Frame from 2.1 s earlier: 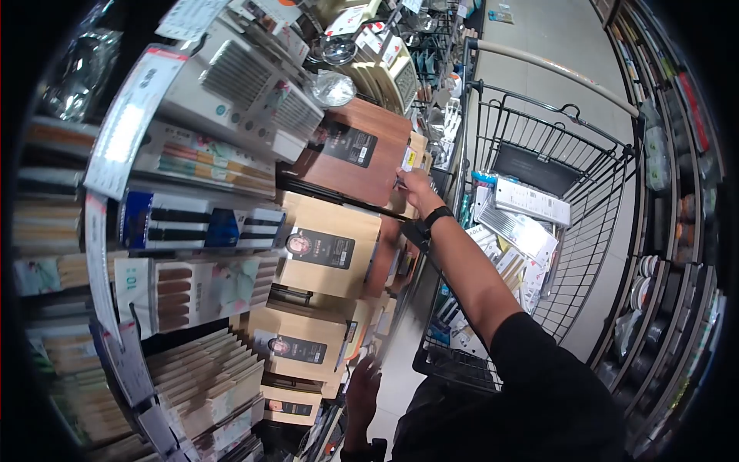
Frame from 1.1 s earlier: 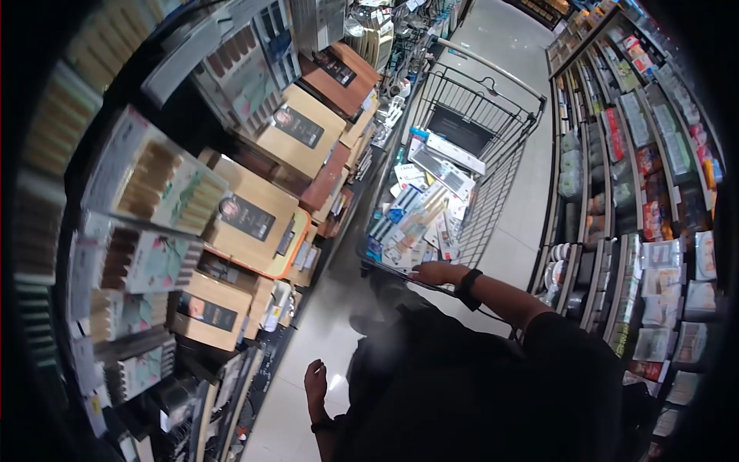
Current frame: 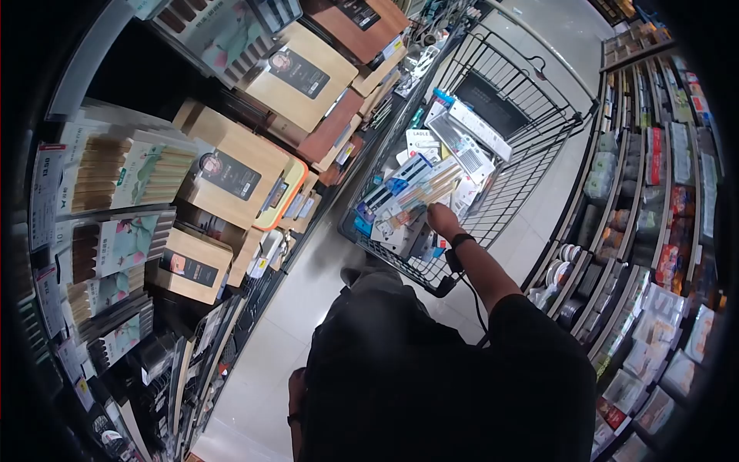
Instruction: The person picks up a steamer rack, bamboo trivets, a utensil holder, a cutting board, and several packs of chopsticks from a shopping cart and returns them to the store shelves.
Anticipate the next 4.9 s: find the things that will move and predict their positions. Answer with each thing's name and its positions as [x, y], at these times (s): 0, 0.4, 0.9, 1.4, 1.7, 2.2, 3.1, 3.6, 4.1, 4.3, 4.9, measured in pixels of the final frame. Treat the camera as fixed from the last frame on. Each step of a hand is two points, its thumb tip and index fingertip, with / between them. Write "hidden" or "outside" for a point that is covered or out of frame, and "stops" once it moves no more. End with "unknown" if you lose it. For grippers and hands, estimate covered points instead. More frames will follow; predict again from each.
single-pair bamboo chopstick pack: hidden hidden hidden hidden hidden hidden hidden hidden [419, 204] [410, 197] [284, 261]
single-pair bamboo chopstick pack: hidden hidden hidden hidden hidden hidden hidden hidden [416, 208] [407, 201] [279, 265]
left hand: [307, 371]/[306, 367] [313, 360]/[312, 357] [312, 367]/[310, 365] [308, 364]/[309, 362] [309, 360]/[311, 359] [321, 368]/[319, 368] [326, 367]/[323, 366] [329, 366]/[325, 364] [329, 366]/[325, 362] [313, 349]/[312, 344] [289, 292]/[294, 282]
right hand: [428, 214]/[430, 215] [402, 187]/[397, 177] [449, 162]/[451, 152] [464, 201]/[468, 199] [447, 212]/[451, 214] [436, 188]/[435, 170] [426, 196]/[420, 186] [404, 225]/[401, 222] [412, 227]/[412, 223] [414, 212]/[413, 208] [287, 243]/[286, 240]

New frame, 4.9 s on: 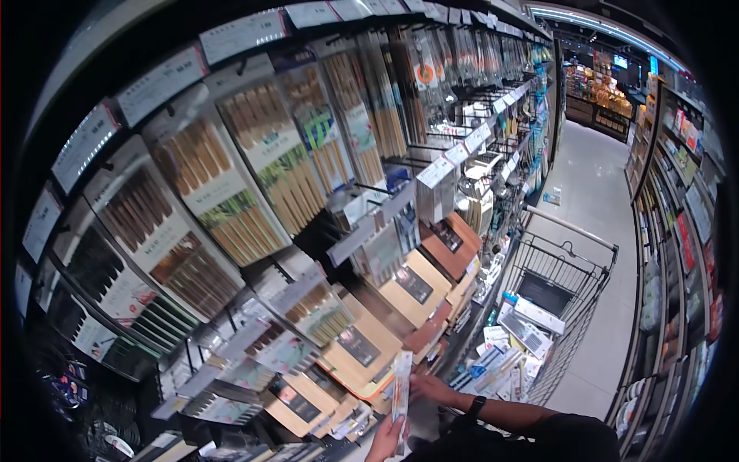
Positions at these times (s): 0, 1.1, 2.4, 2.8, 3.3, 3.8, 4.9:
black wire shopping cart: [531, 323] [531, 319] [550, 236] [576, 159] stops
single-pair bamboo chopstick pack: [402, 401] [352, 419] [453, 288] [456, 263] [453, 269] [472, 178] [418, 87]
single-pair bamboo chopstick pack: [397, 403] [345, 421] [447, 289] [452, 271] [445, 272] [431, 261] [391, 304]
left hand: [400, 423]/[403, 419] [353, 435]/[355, 432] [459, 298]/[464, 301] [463, 282]/[471, 285] [457, 284]/[465, 281] [449, 268]/[454, 265] [419, 320]/[419, 316]
right hand: [410, 386]/[406, 387] [464, 386]/[471, 389] [516, 301]/[518, 304] [463, 249]/[452, 250] [453, 263]/[454, 256] [472, 160]/[459, 163] [400, 30]/[392, 46]

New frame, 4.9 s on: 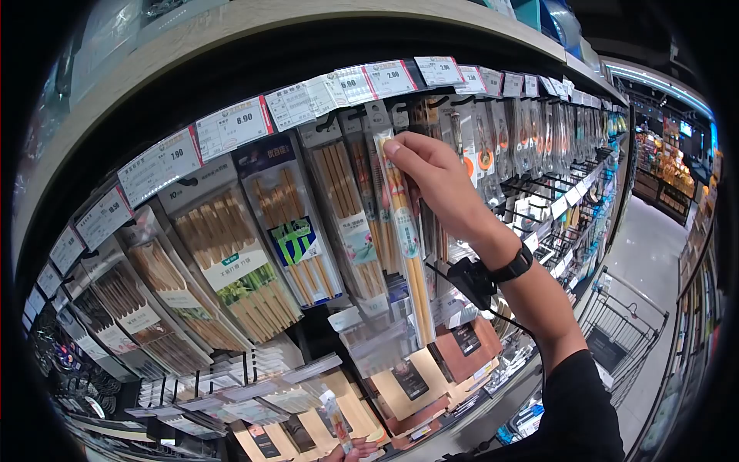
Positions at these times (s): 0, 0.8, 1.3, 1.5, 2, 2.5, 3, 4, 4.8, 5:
single-pair bamboo chopstick pack: [406, 237] [392, 221] [385, 226] [379, 223] [372, 221] stops
single-pair bamboo chopstick pack: [339, 425] [348, 426] [351, 427] [357, 430] [357, 426] [411, 239] [405, 220] [410, 223] [380, 213] [379, 218]
left hand: [356, 450]/[363, 442] [362, 450]/[370, 442] [364, 451]/[370, 444] [367, 451]/[374, 443] [376, 444]/[390, 434] [380, 452]/[386, 438] [372, 456]/[378, 445] stops
right hand: [391, 143]/[382, 167] [373, 146]/[371, 169] [377, 176]/[391, 177] [375, 182]/[384, 176] [348, 418]/[357, 413] [397, 151]/[381, 173] [386, 131]/[377, 154] [380, 127]/[370, 147] [373, 176]/[380, 169] [363, 171]/[377, 167]

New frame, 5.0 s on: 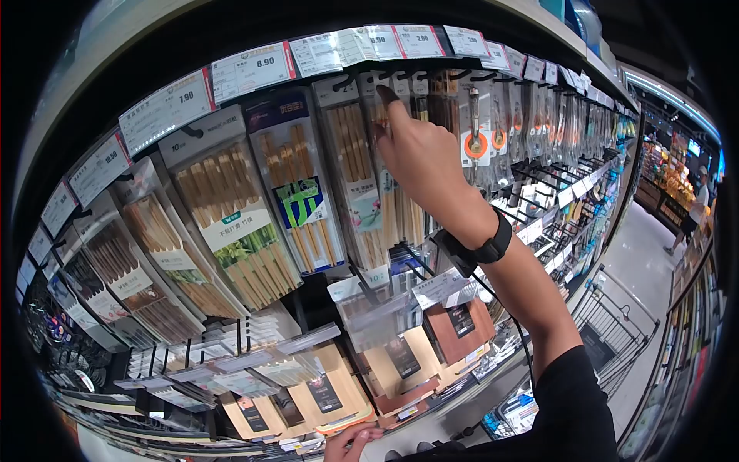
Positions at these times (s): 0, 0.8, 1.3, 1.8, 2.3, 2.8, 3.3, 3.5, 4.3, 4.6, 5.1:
black wire shopping cart: [591, 358] [591, 358] [591, 358] [591, 358] [583, 373] [573, 368] stops
multicolored chopstick pack: hidden hidden hidden [540, 403] [540, 403] [538, 409] [534, 414] [543, 414] [491, 375] [493, 390] [471, 384]
left hand: [367, 433]/[375, 425] [362, 432]/[371, 424] [369, 430]/[378, 425] [412, 432]/[417, 428] [456, 431]/[460, 431] [492, 422]/[492, 421] [500, 409]/[499, 410] [500, 408]/[499, 408] [489, 370]/[487, 365] [497, 388]/[493, 381] [468, 392]/[466, 387]
right hand: [380, 133]/[395, 130] [384, 142]/[395, 142] [406, 197]/[405, 193] [534, 401]/[543, 397] [527, 452]/[525, 451] [550, 406]/[551, 413] [548, 406]/[556, 409] [561, 405]/[564, 407] [533, 397]/[519, 394] [509, 398]/[497, 391] [488, 396]/[484, 392]

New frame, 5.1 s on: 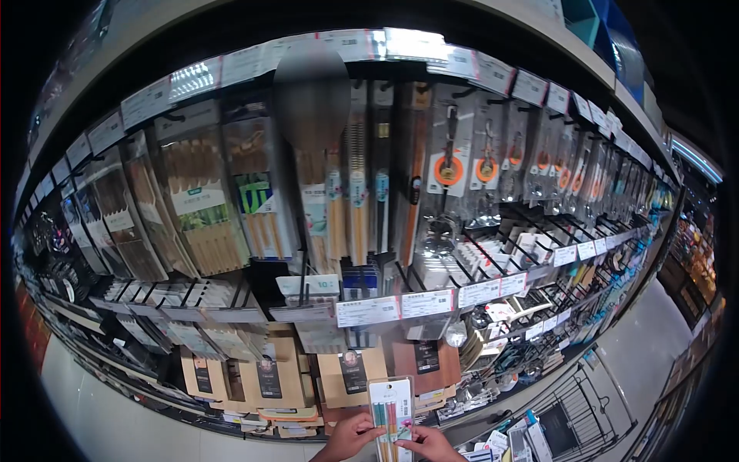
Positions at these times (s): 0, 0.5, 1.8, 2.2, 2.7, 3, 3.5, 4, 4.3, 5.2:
multicolored chopstick pack: [391, 423] [359, 431] [323, 429] [363, 409] [401, 355] [405, 352] [406, 353] [406, 353] [408, 344] [409, 331]
left hand: [380, 429]/[382, 423] [349, 438]/[343, 435] [309, 448]/[315, 441] [348, 427]/[352, 416] [387, 372]/[386, 361] [388, 370]/[387, 362] [388, 369]/[387, 360] [390, 369]/[387, 359] [392, 366]/[389, 353] [391, 358]/[384, 344]
right hand: [400, 442]/[401, 437] [369, 447]/[373, 444] [327, 448]/[334, 447] [367, 428]/[372, 422] [409, 366]/[414, 354] [410, 364]/[413, 354] [412, 364]/[413, 353] [412, 363]/[414, 354] [414, 357]/[417, 345] [413, 352]/[417, 343]

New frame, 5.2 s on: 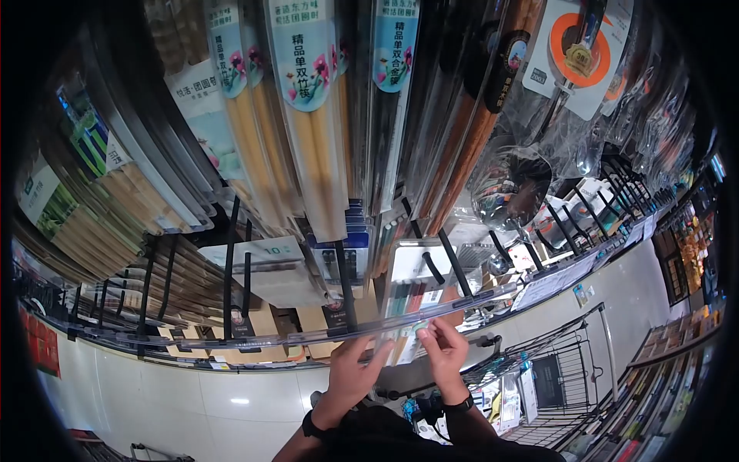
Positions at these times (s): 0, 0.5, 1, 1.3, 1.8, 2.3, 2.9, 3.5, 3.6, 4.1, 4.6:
multicolored chopstick pack: [413, 295] [392, 264] [388, 228] [388, 228] [388, 228] [388, 228] [388, 228] [388, 228] [388, 228] [388, 228] hidden
blue pack of black chopsticks: [454, 408] [454, 408] [454, 408] [454, 408] [454, 408] [454, 408] [445, 408] [456, 407] [465, 411] [441, 404] [382, 376]
left hand: [389, 348]/[379, 325] [359, 366]/[352, 340] [316, 397]/[314, 376] [293, 414]/[295, 397] [314, 433]/[322, 426] [330, 443]/[336, 436] [348, 439]/[347, 427] [361, 436]/[361, 426] [359, 434]/[361, 424] [349, 413]/[354, 386] [318, 435]/[343, 425]
right hand: [420, 333]/[426, 316] [410, 301]/[414, 290] [393, 319]/[391, 287] [390, 395]/[389, 382] outside [437, 441]/[438, 436] [445, 402]/[446, 399] [456, 410]/[454, 408] [464, 414]/[462, 411] [444, 417]/[454, 398] [392, 387]/[404, 351]

